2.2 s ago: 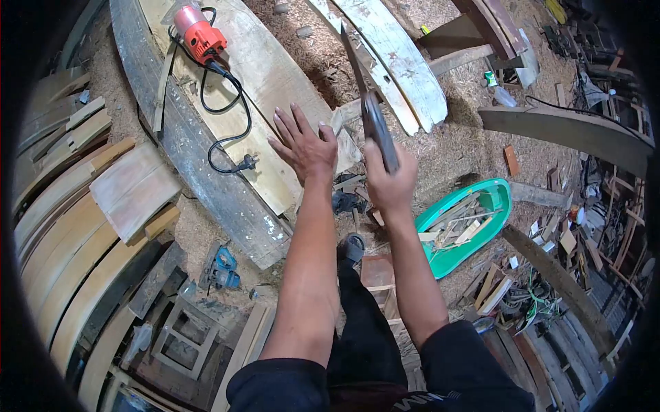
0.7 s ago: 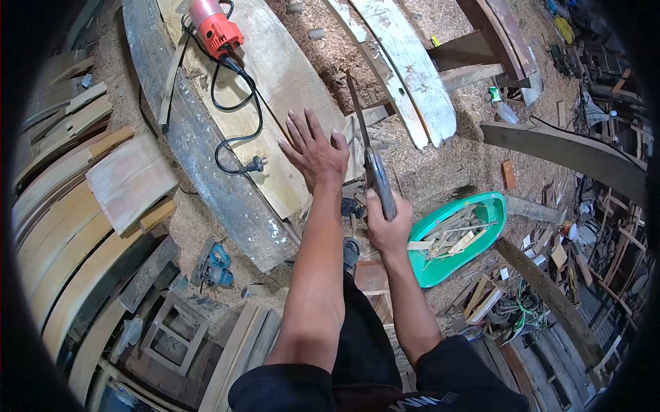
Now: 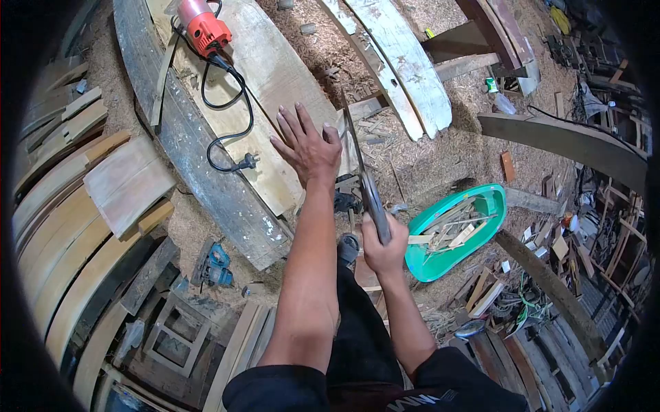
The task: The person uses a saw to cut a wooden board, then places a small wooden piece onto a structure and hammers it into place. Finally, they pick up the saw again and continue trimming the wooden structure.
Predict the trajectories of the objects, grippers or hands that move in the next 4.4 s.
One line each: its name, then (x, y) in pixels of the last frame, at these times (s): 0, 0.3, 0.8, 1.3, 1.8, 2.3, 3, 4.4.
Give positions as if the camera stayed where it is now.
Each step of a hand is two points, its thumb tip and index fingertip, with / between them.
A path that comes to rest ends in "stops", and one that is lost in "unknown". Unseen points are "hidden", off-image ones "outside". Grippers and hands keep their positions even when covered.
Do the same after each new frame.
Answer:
hand saw with dark handle: (364, 173) (364, 176) (354, 142) (362, 160) (352, 138) (350, 134) (379, 112) (374, 174)
right hand: (364, 211)/(367, 220) (365, 214)/(367, 224) (359, 186)/(362, 197) (364, 204)/(367, 214) (354, 179)/(358, 189) (352, 174)/(357, 188) (404, 154)/(407, 180) (390, 219)/(391, 232)

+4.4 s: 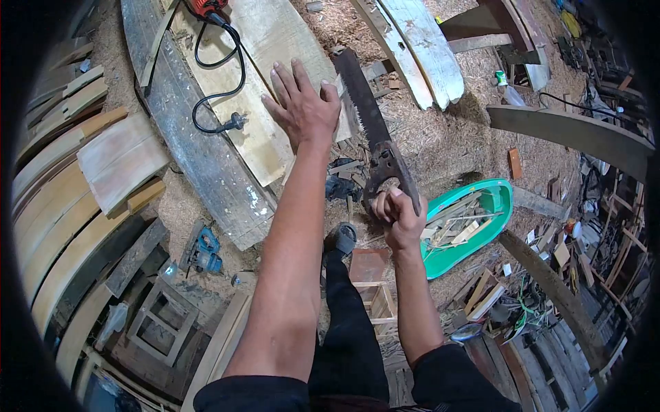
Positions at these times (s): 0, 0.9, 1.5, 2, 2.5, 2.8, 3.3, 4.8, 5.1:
hand saw with dark handle: (376, 135) (384, 137) (364, 140) (364, 127) (358, 112) (361, 113) (364, 147) (363, 148) (364, 138)
right hand: (395, 189)/(395, 206) (411, 181)/(413, 204) (365, 194)/(368, 210) (365, 178)/(366, 186) (356, 160)/(358, 169) (360, 168)/(366, 181) (362, 202)/(364, 212) (364, 196)/(365, 206) (362, 189)/(363, 197)

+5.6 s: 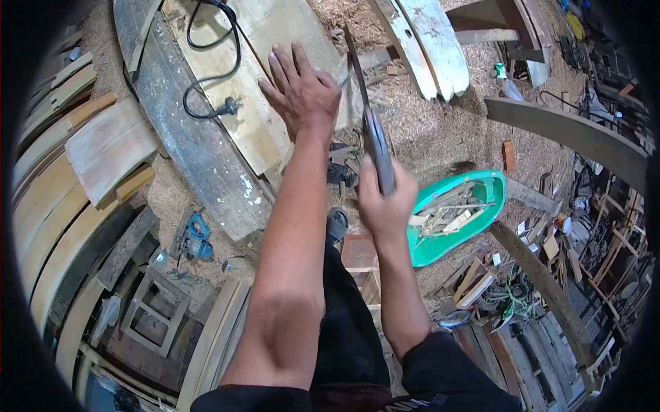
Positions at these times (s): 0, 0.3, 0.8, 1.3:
hand saw with dark handle: (368, 110) (373, 119) (365, 101) (369, 129)
right hand: (365, 168)/(366, 175) (368, 167)/(368, 180) (364, 157)/(363, 162) (369, 186)/(367, 198)

